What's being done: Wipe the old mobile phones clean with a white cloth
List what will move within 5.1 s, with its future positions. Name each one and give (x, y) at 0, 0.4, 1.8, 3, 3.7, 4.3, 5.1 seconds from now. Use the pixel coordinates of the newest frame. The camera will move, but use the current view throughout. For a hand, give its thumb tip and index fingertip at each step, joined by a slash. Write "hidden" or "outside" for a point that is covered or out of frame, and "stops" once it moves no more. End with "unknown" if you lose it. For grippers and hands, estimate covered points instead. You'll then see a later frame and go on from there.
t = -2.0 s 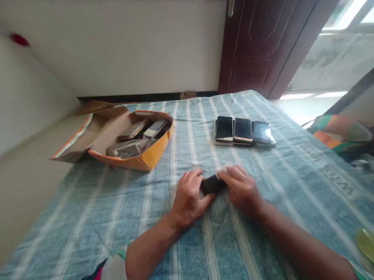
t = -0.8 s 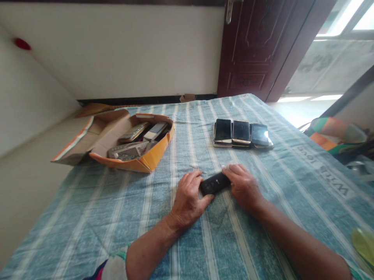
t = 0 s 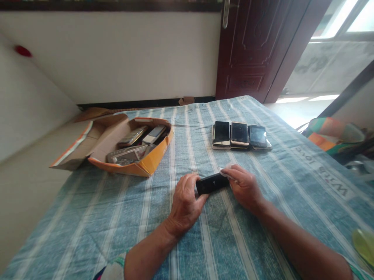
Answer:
left hand: (202, 191)/(202, 181) (202, 191)/(201, 182) (199, 187)/(200, 173) (201, 183)/(202, 174) (200, 181)/(201, 171) (202, 186)/(204, 176) (203, 187)/(205, 179)
right hand: (230, 177)/(219, 174) (231, 179)/(218, 174) (221, 183)/(211, 180) (231, 175)/(217, 165) (232, 173)/(220, 168) (226, 175)/(217, 173) (228, 178)/(218, 172)

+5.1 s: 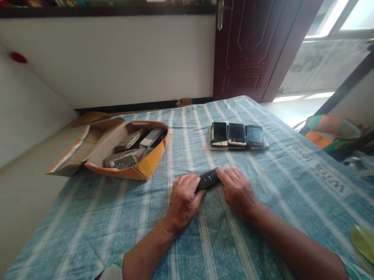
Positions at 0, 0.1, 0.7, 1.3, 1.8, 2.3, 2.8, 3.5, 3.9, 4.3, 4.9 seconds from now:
small white cloth: (219, 170) (219, 171) (216, 175) (222, 174) (223, 176) (223, 177) (220, 177) (213, 182) (205, 188) (219, 172) (217, 171)
right hand: (227, 179)/(216, 173) (225, 180)/(214, 173) (216, 185)/(211, 184) (232, 182)/(219, 178) (231, 182)/(219, 177) (231, 183)/(219, 179) (226, 185)/(215, 183) (215, 194)/(206, 194) (205, 202)/(199, 201) (229, 179)/(214, 175) (224, 182)/(209, 179)

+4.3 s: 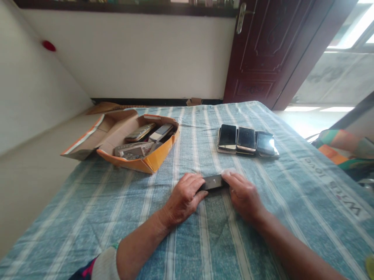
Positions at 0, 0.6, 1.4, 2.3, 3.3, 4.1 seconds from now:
left hand: (207, 191)/(208, 185) (206, 186)/(205, 187) (204, 187)/(202, 190) (203, 187)/(202, 191) (202, 186)/(200, 192) (199, 183)/(197, 192)
right hand: (234, 183)/(220, 177) (230, 186)/(215, 180) (231, 185)/(218, 174) (230, 184)/(224, 186) (230, 183)/(220, 177) (232, 186)/(221, 183)

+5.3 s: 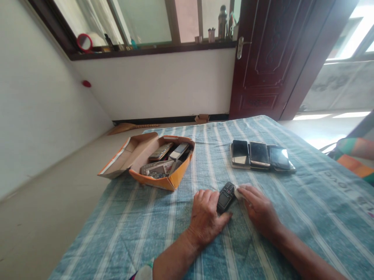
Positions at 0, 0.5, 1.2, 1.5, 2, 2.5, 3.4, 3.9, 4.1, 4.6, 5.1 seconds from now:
small white cloth: (238, 192) (238, 193) (228, 198) (229, 195) (232, 192) (234, 194) (229, 196) (229, 199) (230, 196) (231, 194) (234, 193)
left hand: (228, 214)/(221, 202) (226, 214)/(224, 204) (224, 209)/(225, 201) (223, 211)/(226, 201) (225, 213)/(225, 204) (225, 213)/(227, 205) (225, 213)/(229, 202) (225, 213)/(230, 202) (225, 214)/(230, 200) (225, 213)/(229, 193) (225, 214)/(230, 194)
right hand: (249, 199)/(236, 190) (246, 202)/(232, 195) (231, 212)/(222, 204) (234, 209)/(223, 201) (239, 206)/(228, 194) (238, 206)/(228, 197) (234, 209)/(225, 201) (233, 211)/(222, 206) (237, 206)/(226, 200) (238, 206)/(226, 199) (241, 201)/(229, 196)

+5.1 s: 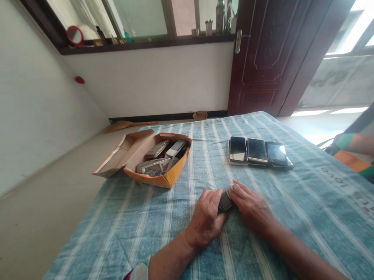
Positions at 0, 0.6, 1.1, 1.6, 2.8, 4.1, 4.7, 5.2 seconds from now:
small white cloth: (231, 190) (237, 188) (225, 195) (234, 189) (239, 185) (229, 193) (225, 196) (232, 189)
right hand: (238, 198)/(226, 193) (242, 195)/(231, 189) (232, 207)/(221, 199) (241, 196)/(230, 190) (245, 194)/(235, 188) (236, 203)/(223, 197) (228, 210)/(215, 203) (240, 196)/(228, 190)

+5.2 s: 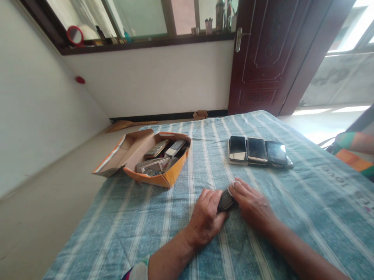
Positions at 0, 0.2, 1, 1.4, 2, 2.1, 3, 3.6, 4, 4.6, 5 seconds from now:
small white cloth: (231, 188) (238, 184) (235, 187) (229, 196) (235, 192) (235, 192) (233, 193) (238, 187) (235, 188) (225, 194) (235, 186)
right hand: (239, 196)/(227, 190) (245, 192)/(234, 186) (240, 194)/(232, 187) (233, 210)/(225, 200) (241, 203)/(232, 193) (240, 204)/(232, 193) (239, 204)/(230, 194) (242, 195)/(234, 187) (237, 200)/(229, 191) (228, 207)/(220, 199) (240, 195)/(231, 188)

